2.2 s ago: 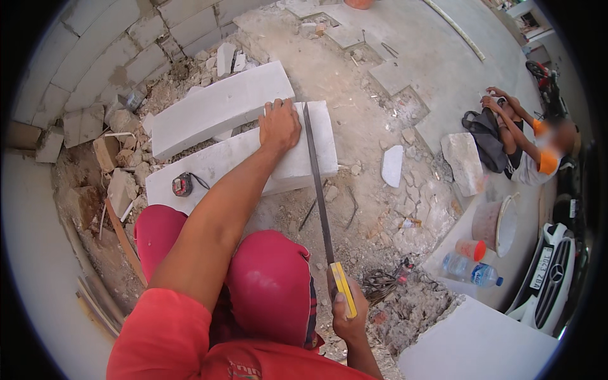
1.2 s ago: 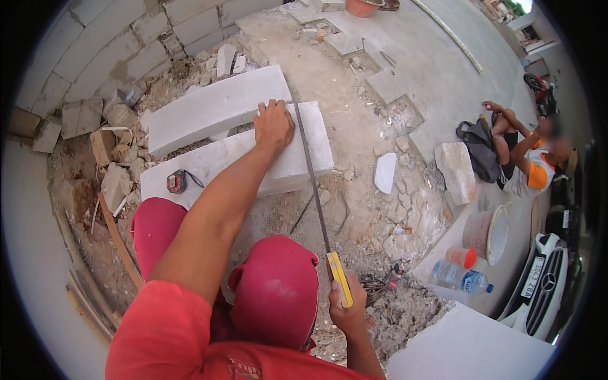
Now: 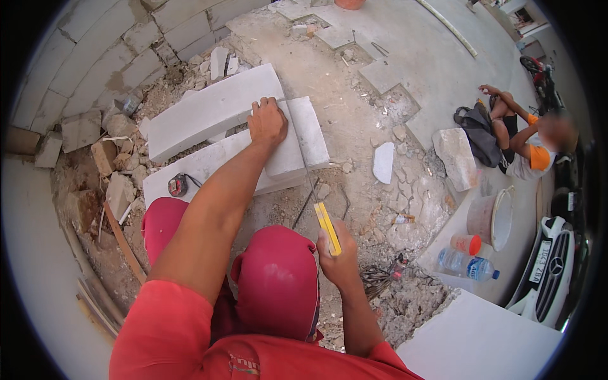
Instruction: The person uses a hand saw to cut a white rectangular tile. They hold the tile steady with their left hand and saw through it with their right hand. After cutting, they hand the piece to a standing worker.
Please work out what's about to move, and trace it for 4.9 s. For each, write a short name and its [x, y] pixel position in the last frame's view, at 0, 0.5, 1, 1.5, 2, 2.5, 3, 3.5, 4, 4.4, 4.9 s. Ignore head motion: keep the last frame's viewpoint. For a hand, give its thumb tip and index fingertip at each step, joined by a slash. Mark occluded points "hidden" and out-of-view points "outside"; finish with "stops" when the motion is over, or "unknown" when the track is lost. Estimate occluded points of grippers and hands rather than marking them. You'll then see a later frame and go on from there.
hand saw with yellow handle: [312, 188] [318, 207] [307, 174] [307, 180] [308, 179] [310, 179] [309, 168] [307, 163] [317, 224] [311, 186] [312, 200]
left hand: [277, 110]/[272, 108] [273, 109]/[270, 107] [281, 111]/[258, 94] [286, 124]/[246, 119] [288, 126]/[258, 108] [286, 122]/[256, 107] [287, 121]/[258, 109] [286, 118]/[258, 107] [278, 108]/[273, 102] stops
right hand: [321, 235]/[324, 225] [331, 255]/[332, 246] [313, 215]/[317, 215] [311, 221]/[315, 215] [315, 225]/[319, 215] [317, 222]/[321, 217] [317, 209]/[321, 202] [314, 201]/[319, 201] [324, 274]/[329, 270] [320, 232]/[325, 227] [323, 252]/[324, 245]

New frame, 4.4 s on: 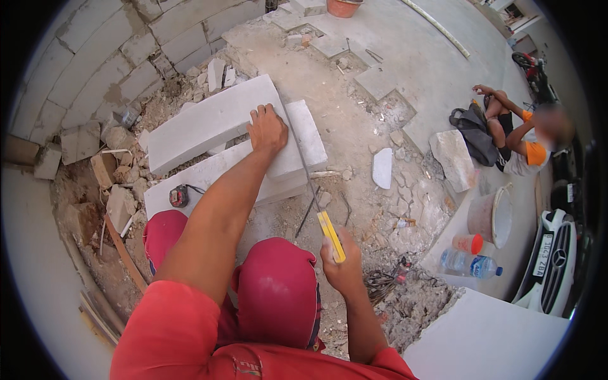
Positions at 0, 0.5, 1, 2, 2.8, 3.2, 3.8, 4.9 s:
hand saw with yellow handle: [314, 195] [316, 209] [318, 221] [324, 240] [310, 174] [308, 167] [314, 195] [327, 238]
right hand: [325, 240]/[330, 235] [328, 259]/[329, 253] [327, 270]/[331, 260] [332, 291]/[336, 278] [319, 217]/[323, 217] [317, 202]/[319, 198] [321, 240]/[325, 234] [337, 287]/[340, 277]

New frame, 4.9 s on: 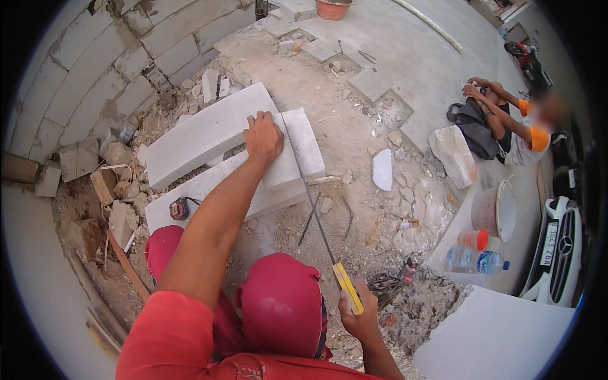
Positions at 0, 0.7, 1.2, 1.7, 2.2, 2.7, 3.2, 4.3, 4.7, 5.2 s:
hand saw with yellow handle: [327, 243] [304, 176] [304, 179] [306, 189] [307, 196] [309, 208] [313, 226] [312, 210] [318, 237] [318, 237]
right hand: [340, 292]/[343, 282] [312, 214]/[317, 214] [313, 220]/[319, 220] [312, 227]/[318, 224] [314, 237]/[318, 234] [316, 254]/[322, 251] [323, 276]/[328, 271] [324, 257]/[329, 248] [323, 278]/[330, 270] [328, 280]/[331, 274]

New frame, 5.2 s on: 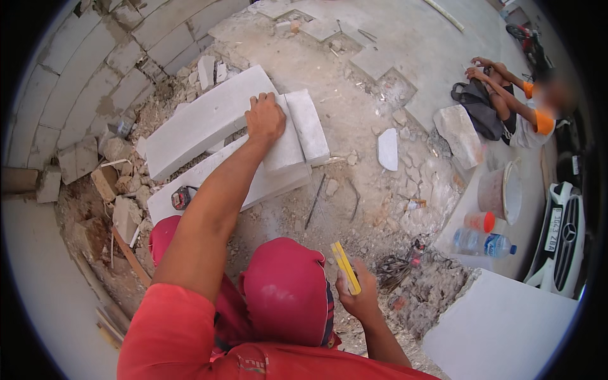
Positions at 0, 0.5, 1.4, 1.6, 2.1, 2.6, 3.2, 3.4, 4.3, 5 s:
hand saw with yellow handle: [326, 221] [322, 213] [325, 213] [310, 164] [306, 156] [309, 160] [327, 217] [307, 154] [309, 165] [325, 220]
right hand: [338, 265]/[341, 259] [330, 256]/[335, 246] [336, 264]/[342, 255] [318, 212]/[324, 206] [314, 194]/[320, 194] [319, 198]/[325, 196] [336, 258]/[342, 249] [316, 186]/[323, 188] [320, 212]/[327, 209] [332, 261]/[338, 256]

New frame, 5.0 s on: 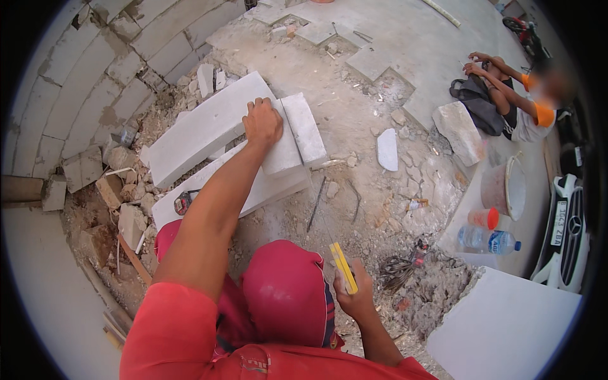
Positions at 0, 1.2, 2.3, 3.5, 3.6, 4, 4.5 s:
hand saw with yellow handle: [325, 222] [308, 167] [327, 223] [309, 181] [325, 222] [316, 205] [325, 224]
right hand: [333, 263]/[339, 258] [316, 213]/[324, 210] [335, 259]/[339, 255] [321, 225]/[328, 225] [334, 261]/[337, 259] [325, 243]/[332, 237] [332, 263]/[338, 255]

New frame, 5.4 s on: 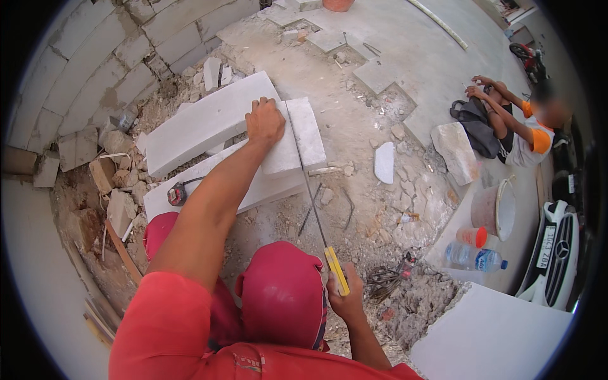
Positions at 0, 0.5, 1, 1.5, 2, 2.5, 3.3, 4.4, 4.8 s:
hand saw with yellow handle: [320, 228] [320, 231] [318, 220] [309, 195] [306, 173] [303, 162] [312, 200] [305, 176] [304, 165]
right hand: [325, 264]/[330, 258] [328, 265]/[333, 259] [324, 256]/[330, 252] [320, 239]/[326, 233] [316, 218]/[323, 216] [313, 202]/[320, 200] [321, 242]/[327, 238] [312, 214]/[319, 215] [312, 205]/[317, 205]

